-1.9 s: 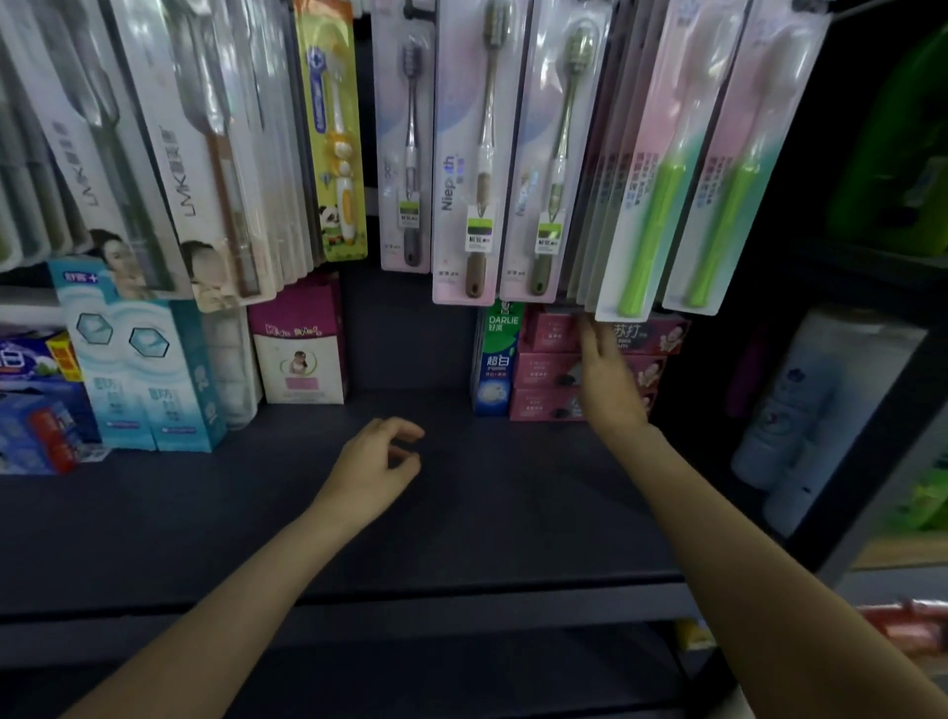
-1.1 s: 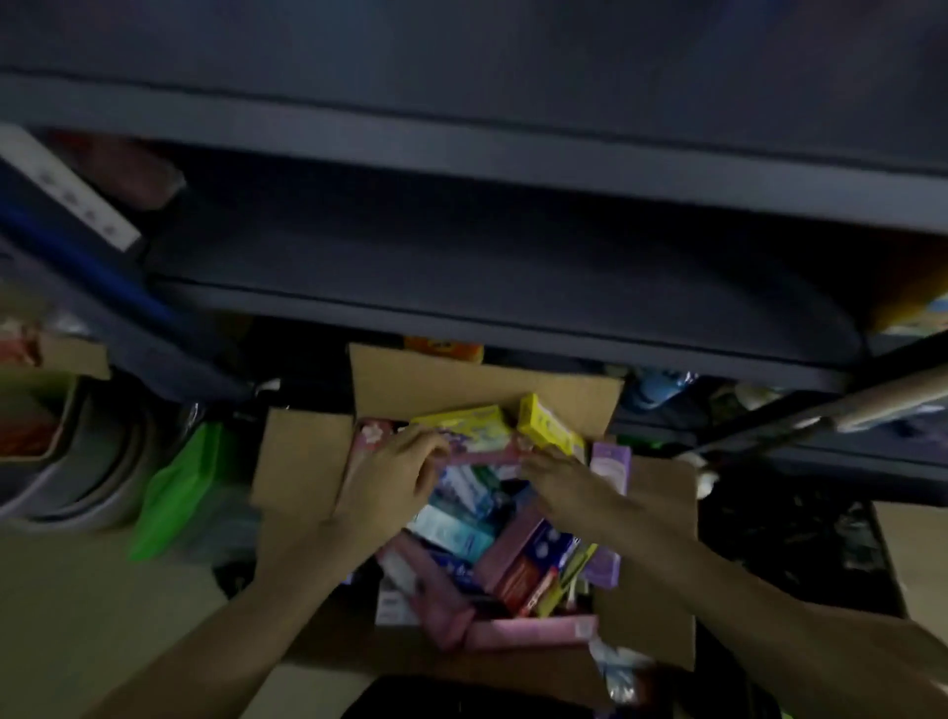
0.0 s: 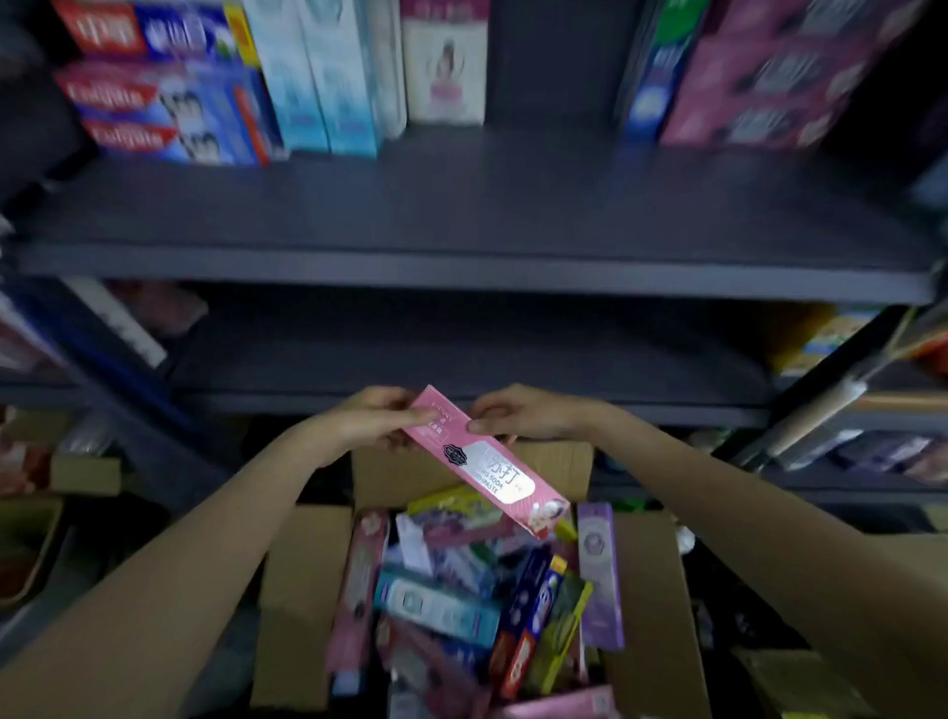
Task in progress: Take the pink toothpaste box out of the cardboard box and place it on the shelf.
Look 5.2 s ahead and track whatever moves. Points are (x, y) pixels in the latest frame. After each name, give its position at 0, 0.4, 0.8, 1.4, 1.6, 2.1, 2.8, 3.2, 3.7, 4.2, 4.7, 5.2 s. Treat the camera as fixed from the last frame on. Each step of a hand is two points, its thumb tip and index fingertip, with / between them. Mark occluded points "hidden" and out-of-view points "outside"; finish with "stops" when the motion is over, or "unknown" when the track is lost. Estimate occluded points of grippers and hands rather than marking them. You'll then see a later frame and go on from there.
pink toothpaste box: (487, 461) (633, 255) (762, 159) (762, 133) stops
pink toothpaste box: (432, 667) (432, 667) (432, 667) (432, 667) (432, 667) (432, 667) (464, 476) (613, 239) (719, 160) (798, 80) (790, 84) (790, 84)
left hand: (437, 420)/(438, 419) (607, 143)/(591, 170) (639, 169)/(614, 144) (598, 184)/(604, 163) (589, 196)/(611, 171) (376, 564)/(380, 563) (400, 458)/(403, 439) (600, 249)/(584, 216) (717, 132)/(690, 137) (653, 105)/(654, 80) (628, 132)/(638, 112) (610, 146)/(627, 128)
right hand: (469, 432)/(468, 429) (601, 233)/(627, 203) (763, 173)/(755, 115) (784, 154)/(762, 95) (726, 159)/(724, 117) (456, 629)/(456, 601) (522, 485)/(500, 462) (618, 282)/(598, 259) (742, 230)/(726, 121) (829, 113)/(816, 33) (749, 43)/outside (759, 60)/outside

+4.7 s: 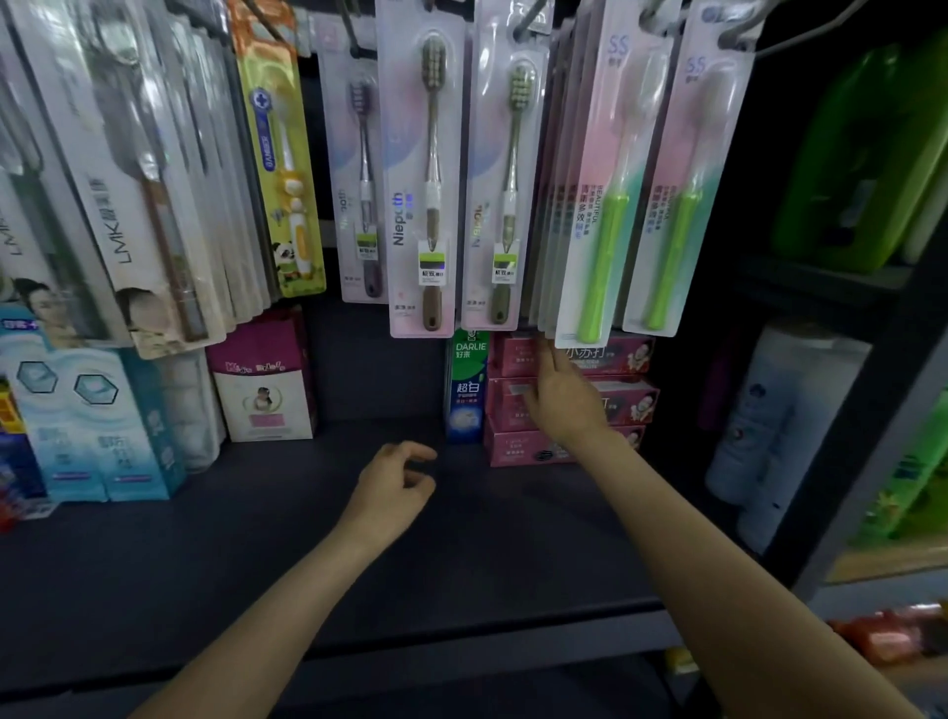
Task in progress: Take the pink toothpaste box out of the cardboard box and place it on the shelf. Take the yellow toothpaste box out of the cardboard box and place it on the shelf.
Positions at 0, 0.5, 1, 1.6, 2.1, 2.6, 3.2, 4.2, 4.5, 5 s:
pink toothpaste box: outside outside outside outside outside outside (580, 566) (561, 463) stops
left hand: (427, 471)/(438, 448) (408, 490)/(423, 470) outside outside outside outside (423, 688)/(428, 591) outside outside outside
right hand: (526, 382)/(543, 333) (536, 398)/(537, 341) outside outside outside outside (589, 606)/(582, 523) (514, 549)/(501, 500) outside outside

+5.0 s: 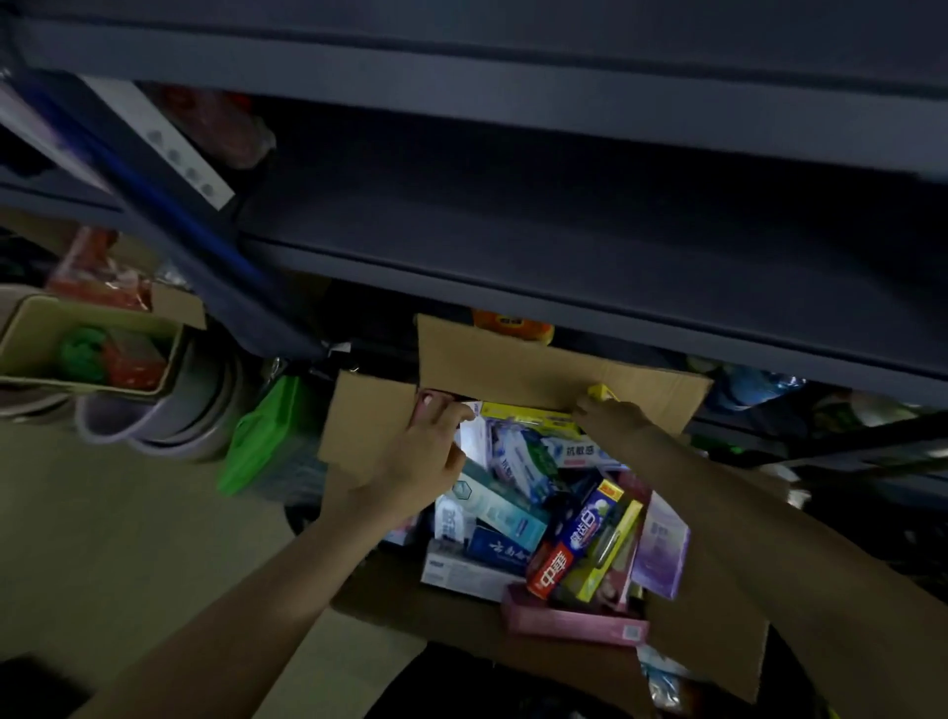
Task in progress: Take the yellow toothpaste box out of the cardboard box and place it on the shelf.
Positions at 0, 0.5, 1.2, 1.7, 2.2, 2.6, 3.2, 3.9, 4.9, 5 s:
yellow toothpaste box: (601, 397) (533, 420) outside outside outside stops
yellow toothpaste box: (529, 420) (529, 420) (529, 420) (529, 420) (529, 420) (529, 420) (519, 419) (441, 273) outside outside
left hand: (456, 439)/(469, 408) (494, 425)/(494, 373) (49, 37)/outside (90, 111)/outside (105, 137)/(120, 83) (399, 359)/(414, 319) (456, 447)/(467, 420) (386, 239)/(416, 212) outside outside
right hand: (582, 429)/(573, 411) (556, 390)/(554, 367) outside outside outside (522, 349)/(512, 360) (554, 453)/(546, 437) (512, 226)/(503, 201) outside outside

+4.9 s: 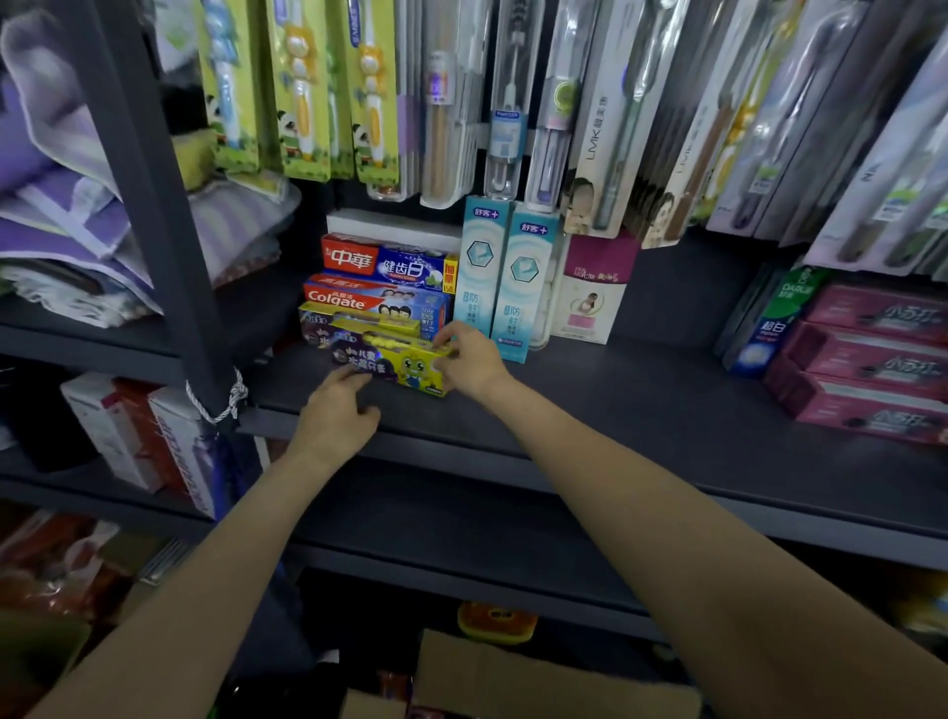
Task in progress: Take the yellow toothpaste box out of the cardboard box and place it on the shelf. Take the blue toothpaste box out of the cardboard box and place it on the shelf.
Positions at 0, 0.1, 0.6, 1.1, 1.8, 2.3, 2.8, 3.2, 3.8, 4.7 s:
yellow toothpaste box: (388, 357) (377, 353) (338, 343) stops
blue and red toothpaste box: outside outside outside outside outside outside outside (915, 541) (877, 441) (515, 330)
left hand: (371, 402)/(366, 368) (374, 407)/(365, 368) (402, 416)/(393, 376) (409, 476)/(420, 451) outside outside (865, 712)/(813, 641) (771, 484)/(746, 455) (810, 467)/(789, 423) (443, 337)/(472, 282)
right hand: (438, 362)/(433, 349) (429, 358)/(422, 342) (457, 396)/(451, 352) (461, 417)/(435, 396) outside outside (850, 513)/(802, 526) (865, 512)/(806, 514) (799, 474)/(788, 457) (557, 359)/(570, 346)

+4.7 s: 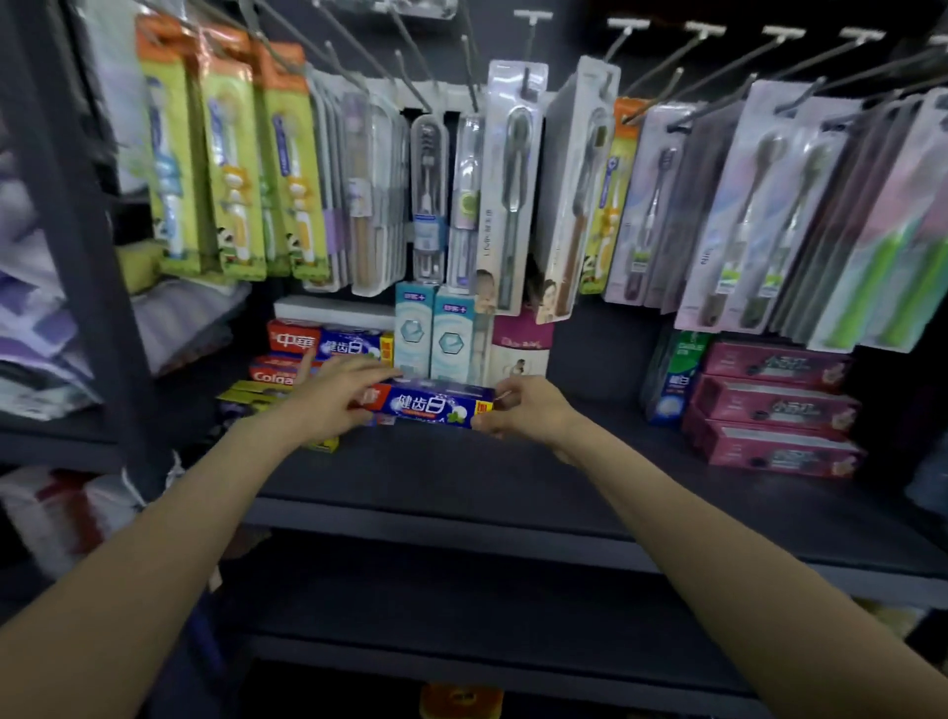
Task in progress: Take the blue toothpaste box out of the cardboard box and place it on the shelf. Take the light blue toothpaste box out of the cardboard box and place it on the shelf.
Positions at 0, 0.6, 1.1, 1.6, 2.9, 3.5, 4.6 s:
blue and red toothpaste box: (419, 402) (321, 358) (305, 357) (297, 342) hidden hidden (319, 351)
light blue toothpaste box: outside outside outside outside outside outside (438, 393)
left hand: (371, 410)/(397, 359) (322, 420)/(312, 372) (325, 435)/(310, 387) (314, 423)/(301, 382) (468, 696)/(485, 670) outside (412, 412)/(415, 394)
right hand: (471, 424)/(484, 411) (385, 379)/(398, 371) (387, 371)/(387, 354) (359, 369)/(364, 343) (493, 635)/(480, 648) outside (437, 444)/(446, 424)

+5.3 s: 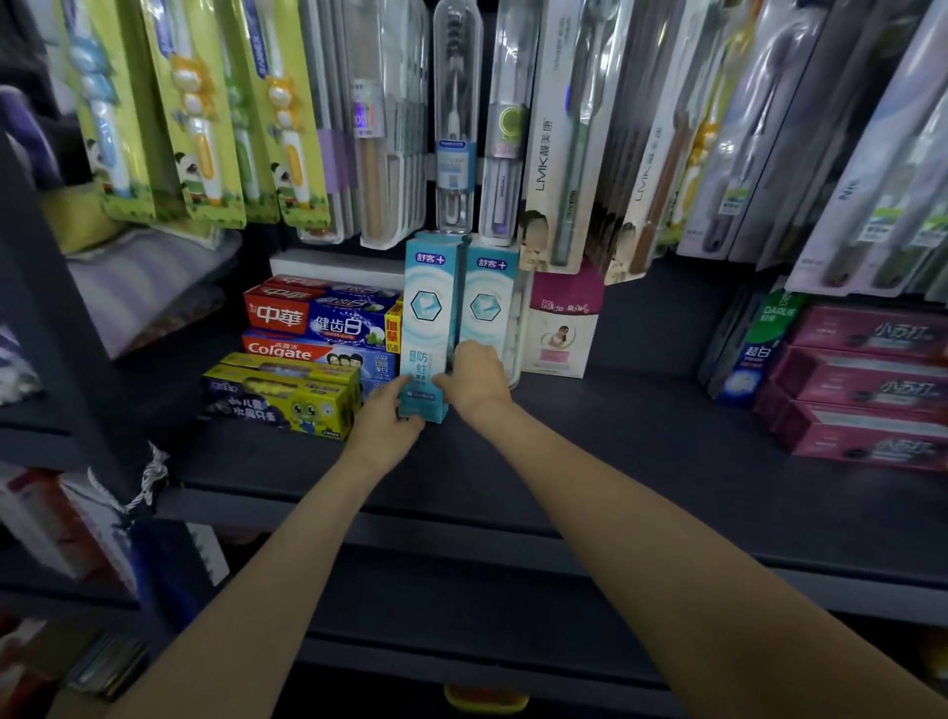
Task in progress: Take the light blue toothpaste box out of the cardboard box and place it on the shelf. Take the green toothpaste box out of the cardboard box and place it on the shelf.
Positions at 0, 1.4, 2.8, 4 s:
green Darlie toothpaste box: hidden outside outside (795, 412)
left hand: (418, 414)/(407, 371) outside (810, 651)/(807, 607) (805, 415)/(795, 387)
right hand: (442, 375)/(452, 371) outside (821, 607)/(800, 566) (777, 468)/(820, 415)

